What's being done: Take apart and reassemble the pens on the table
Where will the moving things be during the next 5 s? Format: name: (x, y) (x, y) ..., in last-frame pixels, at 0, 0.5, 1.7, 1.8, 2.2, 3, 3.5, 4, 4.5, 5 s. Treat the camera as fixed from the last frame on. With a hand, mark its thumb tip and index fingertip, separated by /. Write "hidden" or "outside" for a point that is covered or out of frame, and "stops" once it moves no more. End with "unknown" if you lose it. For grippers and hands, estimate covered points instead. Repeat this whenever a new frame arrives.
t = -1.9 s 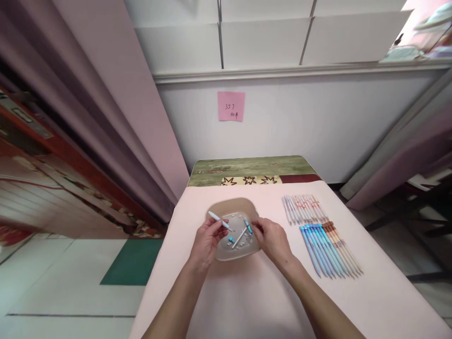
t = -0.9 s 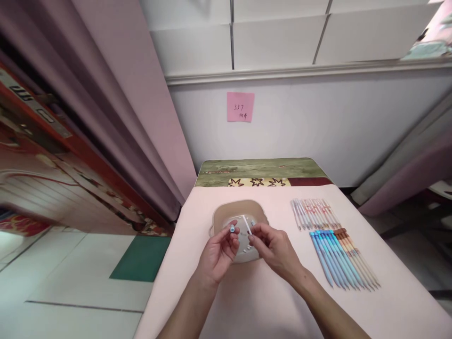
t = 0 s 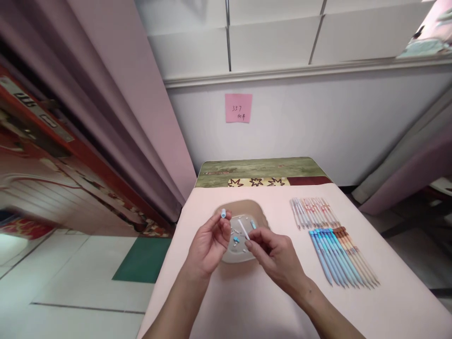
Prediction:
light blue pen barrel: (223, 215) (221, 207) (208, 272) (196, 288) (215, 284) (246, 297) (252, 312) (256, 316) (253, 294) (206, 287)
white pen refill: (244, 231) (247, 233) (274, 238) (276, 243) (273, 258) (289, 289) (306, 338) outside (302, 305) (291, 297)
left hand: (222, 214)/(226, 211) (217, 206)/(226, 201) (217, 283)/(211, 268) (213, 288)/(206, 276) (217, 287)/(219, 285) (247, 302)/(251, 294) (245, 315)/(254, 305) (245, 320)/(256, 306) (245, 300)/(254, 287) (212, 292)/(211, 286)
right hand: (249, 243)/(247, 245) (252, 245)/(250, 246) (274, 246)/(272, 244) (276, 250)/(274, 247) (274, 272)/(271, 266) (287, 300)/(282, 291) outside/(293, 336) outside (297, 310)/(294, 303) (290, 302)/(286, 296)

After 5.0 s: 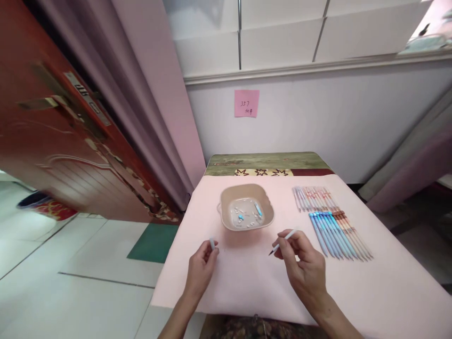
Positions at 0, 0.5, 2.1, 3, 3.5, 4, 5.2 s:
light blue pen barrel: (213, 245) (165, 226) (237, 194) (242, 199) (246, 202) (239, 200) (233, 204)
white pen refill: (282, 242) (275, 239) (257, 196) (286, 193) (273, 187) (270, 189) (264, 199)
bright blue pen upper tube: (258, 209) (258, 209) hidden (256, 201) (256, 198) (254, 200) (246, 204)
left hand: (217, 248)/(217, 246) (177, 231)/(178, 230) (248, 190)/(245, 199) (261, 203)/(257, 201) (259, 198)/(258, 196) (255, 198)/(254, 197) (249, 198)/(246, 204)
right hand: (281, 242)/(279, 241) (274, 236)/(270, 244) (249, 196)/(250, 203) (273, 192)/(273, 193) (266, 186)/(265, 189) (257, 194)/(257, 190) (255, 202)/(255, 203)

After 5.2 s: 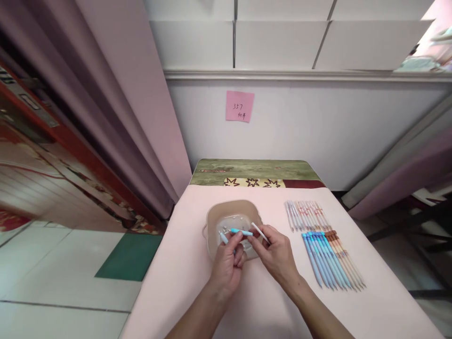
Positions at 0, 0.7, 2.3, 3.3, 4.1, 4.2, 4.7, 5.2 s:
light blue pen barrel: (224, 238) (222, 241) (216, 234) (201, 243) (214, 242) (216, 242) (212, 246) (219, 248)
white pen refill: (261, 233) (266, 228) (252, 221) hidden (247, 228) (248, 227) (253, 227) (234, 251)
bright blue pen upper tube: (238, 232) (245, 230) (241, 224) (215, 230) (230, 234) (231, 234) (223, 228) (226, 230)
left hand: (244, 233)/(239, 237) (238, 232)/(239, 231) (233, 222)/(234, 226) (210, 229)/(211, 232) (228, 229)/(230, 237) (230, 229)/(232, 237) (218, 228)/(221, 228) (222, 229)/(226, 227)
right hand: (250, 237)/(250, 236) (256, 227)/(258, 230) (239, 223)/(240, 222) (243, 227)/(242, 225) (237, 236)/(239, 239) (237, 236)/(241, 238) (243, 232)/(245, 234) (230, 255)/(232, 258)

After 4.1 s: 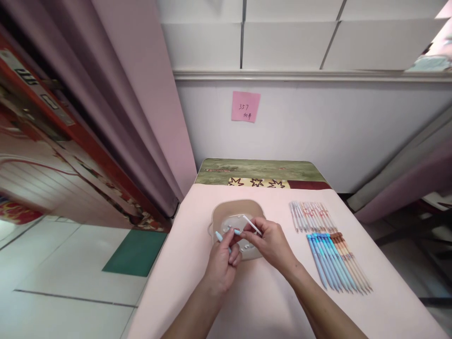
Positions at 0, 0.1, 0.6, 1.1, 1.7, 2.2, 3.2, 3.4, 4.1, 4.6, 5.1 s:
light blue pen barrel: (220, 238) (223, 238) (219, 242) (225, 245) (243, 227) (244, 227) (238, 232) (239, 232) (248, 239) (253, 243) (263, 241)
white pen refill: (253, 226) (254, 225) (259, 225) (240, 248) (264, 231) (263, 235) (272, 237) (270, 238) hidden hidden (245, 235)
bright blue pen upper tube: (236, 232) (237, 232) (229, 225) (232, 228) (233, 234) (240, 234) (233, 228) (234, 229) (237, 232) (242, 236) (229, 231)
left hand: (234, 226)/(236, 234) (236, 227)/(238, 234) (224, 225)/(227, 225) (228, 226)/(232, 225) (229, 233)/(230, 232) (235, 229)/(239, 230) (228, 226)/(231, 225) (229, 226)/(232, 225) (233, 230)/(237, 228) (241, 233)/(245, 234) (235, 229)/(236, 231)
right hand: (243, 234)/(246, 236) (244, 233)/(247, 236) (250, 229)/(251, 232) (237, 251)/(239, 255) (251, 234)/(255, 236) (250, 235)/(254, 240) (274, 238)/(268, 235) (269, 240)/(264, 237) (255, 245)/(253, 225) (259, 241)/(254, 236) (265, 244)/(262, 239)

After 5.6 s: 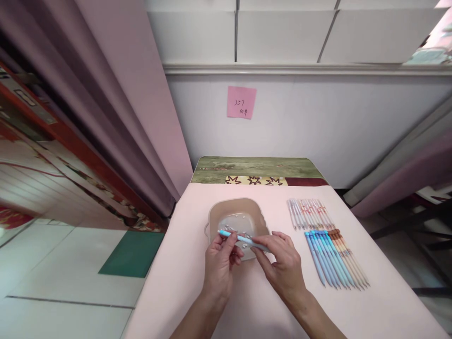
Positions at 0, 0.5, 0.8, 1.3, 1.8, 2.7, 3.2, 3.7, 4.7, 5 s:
light blue pen barrel: (256, 244) (255, 245) (258, 248) (255, 248) (252, 258) (242, 280) (260, 261) (274, 251) (279, 271) (288, 286)
bright blue pen upper tube: (227, 234) (229, 232) (229, 232) (229, 232) (235, 230) (225, 251) (252, 237) (263, 237) (263, 257) (274, 267)
small blue pen top: hidden hidden hidden hidden hidden (235, 236) (235, 238) (241, 229) (257, 249) (267, 257)
left hand: (237, 233)/(235, 234) (242, 235)/(237, 230) (242, 235)/(233, 229) (237, 233)/(236, 230) (243, 234)/(239, 225) (234, 253)/(230, 247) (232, 239)/(238, 240) (240, 229)/(242, 228) (260, 250)/(260, 249) (272, 256)/(270, 256)
right hand: (258, 247)/(255, 243) (257, 248)/(256, 246) (255, 250)/(257, 246) (258, 252)/(255, 251) (256, 251)/(247, 270) (241, 267)/(234, 289) (259, 256)/(253, 258) (271, 251)/(268, 251) (279, 271)/(272, 269) (289, 287)/(282, 282)

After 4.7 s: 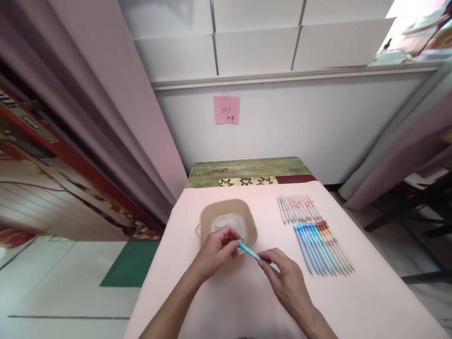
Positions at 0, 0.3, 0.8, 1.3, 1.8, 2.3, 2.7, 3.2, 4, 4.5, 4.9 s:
light blue pen barrel: (263, 262) (271, 274) (297, 257) (302, 248) (304, 262) stops
bright blue pen upper tube: (247, 250) (257, 258) (290, 241) (298, 234) (296, 238) stops
small blue pen top: (239, 242) (251, 250) (286, 232) (295, 227) stops
beige plastic bowl: (228, 229) (228, 229) (228, 229) (228, 229) (228, 231) (226, 233) (217, 237) (216, 237) (214, 229) (214, 228) (204, 236)
left hand: (241, 242)/(243, 241) (252, 247)/(252, 247) (286, 261)/(283, 256) (269, 286)/(269, 287) (208, 246)/(206, 242) (204, 252)/(204, 238) (195, 257)/(194, 242) (190, 255)/(193, 246) (194, 264)/(179, 252) (223, 253)/(226, 252) (215, 261)/(218, 261)
right hand: (261, 261)/(256, 261) (270, 275)/(266, 271) (301, 262)/(299, 261) (304, 248)/(303, 250) (254, 236)/(254, 241) (256, 244)/(254, 253) (245, 245)/(245, 254) (256, 248)/(250, 248) (287, 253)/(286, 242) (351, 261)/(346, 256) (317, 254)/(313, 250)

